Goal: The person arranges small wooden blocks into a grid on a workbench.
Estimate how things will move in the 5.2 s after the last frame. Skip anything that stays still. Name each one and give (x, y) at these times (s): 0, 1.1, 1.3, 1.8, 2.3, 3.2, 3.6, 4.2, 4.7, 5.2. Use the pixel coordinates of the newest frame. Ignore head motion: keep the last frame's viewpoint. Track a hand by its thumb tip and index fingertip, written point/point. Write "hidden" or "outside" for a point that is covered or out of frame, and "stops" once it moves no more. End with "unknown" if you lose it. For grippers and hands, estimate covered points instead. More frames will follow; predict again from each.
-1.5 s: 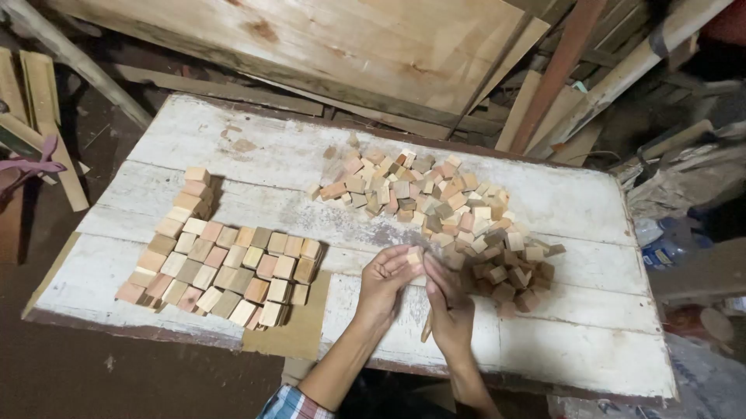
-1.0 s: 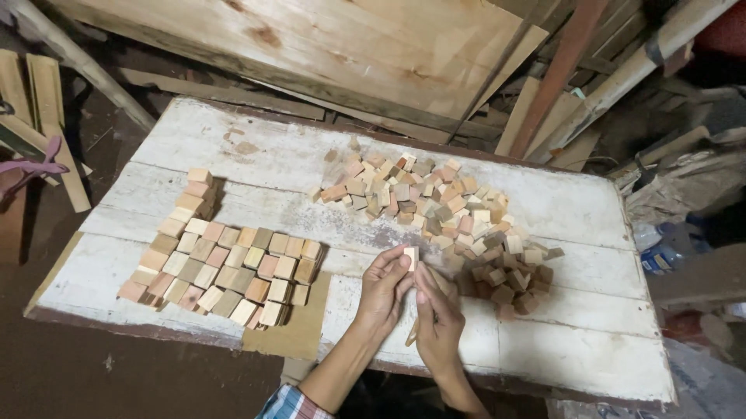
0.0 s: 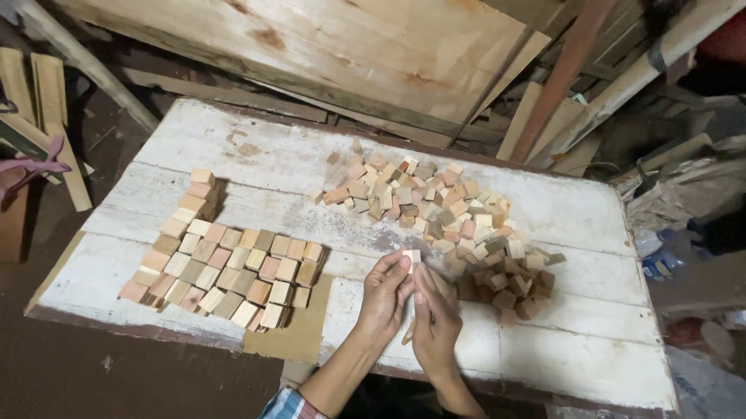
folded brown sandpaper: (414, 324) (407, 305) (406, 316) (405, 326) (384, 304) (326, 303) (329, 299) (483, 293) (484, 304) (441, 328)
pale cream wooden block: (411, 260) (403, 262) (401, 257) (402, 259) (365, 270) (299, 290) (297, 288) (305, 292) stops
grey-brown wooden block: hidden hidden hidden hidden hidden hidden hidden hidden (472, 282) (434, 267)
left hand: (404, 264)/(408, 253) (401, 261)/(402, 256) (396, 263)/(400, 254) (397, 264)/(399, 253) (356, 309)/(347, 293) (326, 336)/(298, 305) (325, 340)/(300, 303) (457, 291)/(458, 272) (466, 292)/(463, 273) (430, 275)/(431, 259)
right hand: (416, 295)/(416, 271) (416, 270)/(411, 251) (410, 285)/(407, 263) (406, 295)/(406, 270) (393, 294)/(384, 273) (334, 285)/(327, 267) (336, 281)/(327, 265) (504, 281)/(501, 272) (497, 291)/(491, 276) (443, 292)/(441, 271)

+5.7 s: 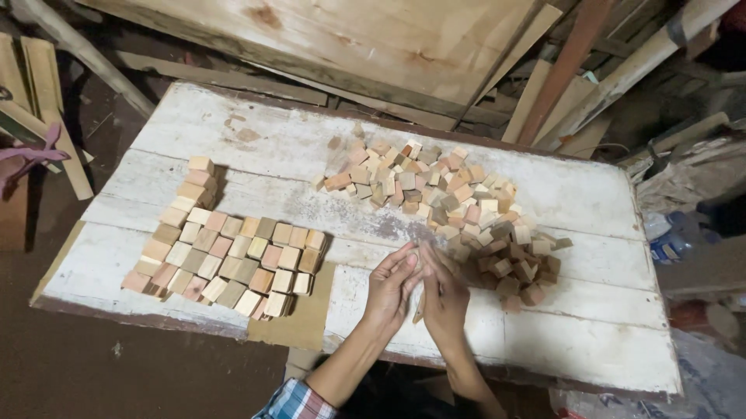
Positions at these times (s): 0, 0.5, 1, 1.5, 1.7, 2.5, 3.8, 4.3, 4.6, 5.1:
folded brown sandpaper: (421, 305) (415, 307) (411, 332) (412, 349) (416, 338) (418, 353) (416, 323) (414, 325) (415, 317) (437, 307)
grey-brown wooden block: (416, 253) (411, 254) (406, 259) (407, 267) hidden hidden (409, 266) stops
left hand: (411, 260)/(414, 244) (404, 259)/(408, 245) (399, 266)/(402, 251) (400, 277)/(404, 262) (404, 281)/(407, 266) (406, 278)/(408, 263) (402, 270)/(404, 257) (404, 269)/(407, 257) (402, 269)/(406, 258) (413, 265)/(411, 249)
right hand: (425, 268)/(421, 248) (419, 273)/(419, 250) (412, 297)/(409, 272) (412, 306)/(406, 284) (418, 301)/(415, 278) (418, 309)/(411, 287) (417, 286)/(416, 263) (414, 285)/(414, 262) (417, 282)/(416, 262) (445, 271)/(440, 252)

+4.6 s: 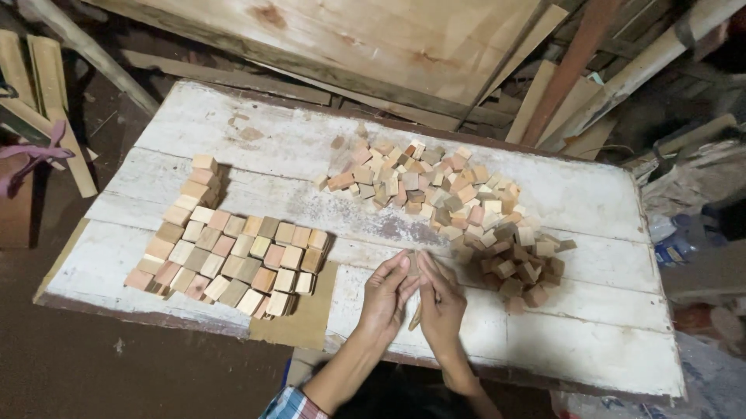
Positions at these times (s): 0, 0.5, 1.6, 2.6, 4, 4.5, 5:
folded brown sandpaper: (417, 313) (440, 303) (416, 318) (412, 324) (412, 326) (411, 329) (412, 302)
grey-brown wooden block: (413, 262) (412, 261) (409, 258) (404, 253) (407, 260) (407, 261) (385, 279)
left hand: (405, 265)/(408, 254) (416, 261)/(414, 245) (402, 263)/(409, 255) (396, 257)/(406, 249) (400, 264)/(409, 255) (401, 268)/(412, 260) (376, 286)/(381, 271)
right hand: (420, 278)/(418, 258) (447, 267)/(443, 249) (414, 282)/(413, 261) (407, 288)/(407, 267) (414, 288)/(412, 268) (411, 293)/(410, 272) (417, 284)/(406, 265)

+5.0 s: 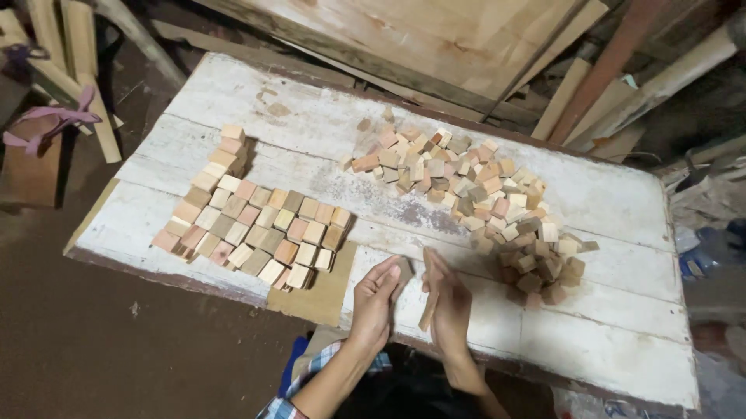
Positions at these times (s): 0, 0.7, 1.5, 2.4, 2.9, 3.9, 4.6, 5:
folded brown sandpaper: (431, 291) (346, 292) (343, 289) (499, 277) (464, 306) (448, 295) (443, 305) (444, 303)
grey-brown wooden block: (403, 268) (321, 277) stops
light tan wooden block: hidden hidden hidden (491, 250) (459, 260) (444, 252) (437, 245) (440, 247)
left hand: (396, 273)/(401, 259) (332, 309)/(311, 294) (331, 308)/(325, 300) (485, 257)/(482, 241) (458, 262)/(461, 250) (444, 255)/(445, 240) (433, 248)/(435, 235) (436, 249)/(438, 236)
right hand: (438, 274)/(427, 254) (351, 276)/(349, 251) (345, 272)/(345, 245) (511, 262)/(508, 253) (466, 276)/(470, 255) (456, 261)/(457, 241) (444, 274)/(445, 251) (448, 271)/(450, 249)

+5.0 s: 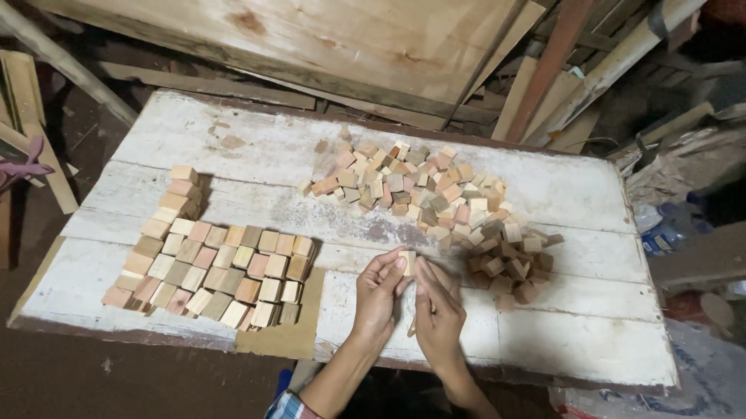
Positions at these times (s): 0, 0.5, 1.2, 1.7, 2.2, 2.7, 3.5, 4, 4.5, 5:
folded brown sandpaper: (415, 320) (427, 298) (426, 297) (425, 283) (424, 292) (435, 313) (424, 292) (419, 299) (426, 292) (422, 300)
left hand: (403, 265)/(404, 251) (403, 266)/(406, 253) (402, 266)/(405, 253) (397, 262)/(402, 252) (394, 266)/(398, 253) (415, 282)/(406, 257) (398, 269)/(403, 258) (391, 263)/(398, 253) stops
right hand: (416, 286)/(415, 264) (410, 297)/(410, 270) (411, 295)/(408, 271) (414, 276)/(412, 253) (410, 291)/(410, 266) (427, 277)/(425, 256) (414, 280)/(408, 257) (401, 299)/(396, 276) (415, 282)/(412, 261) (407, 298)/(403, 273)

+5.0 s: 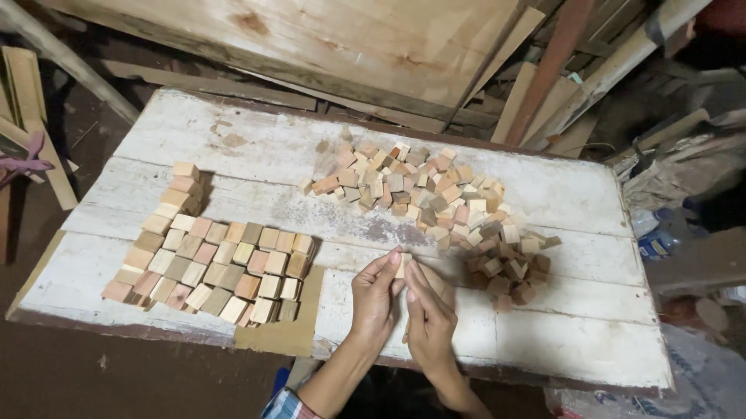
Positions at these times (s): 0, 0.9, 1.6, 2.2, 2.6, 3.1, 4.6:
folded brown sandpaper: (424, 296) (419, 301) (427, 295) (422, 291) (418, 301) (331, 307) (431, 273)
light tan wooden block: (403, 264) (402, 260) (405, 263) (404, 268) (387, 273) (305, 301) (294, 302)
left hand: (394, 259)/(403, 254) (394, 257)/(400, 250) (397, 258)/(403, 250) (399, 262)/(405, 257) (379, 273)/(379, 264) (310, 327)/(293, 311) (390, 286)/(388, 270)
right hand: (410, 294)/(405, 270) (404, 300)/(399, 275) (413, 289)/(411, 267) (413, 280)/(409, 260) (428, 289)/(419, 270) (337, 292)/(332, 265) (427, 269)/(431, 263)

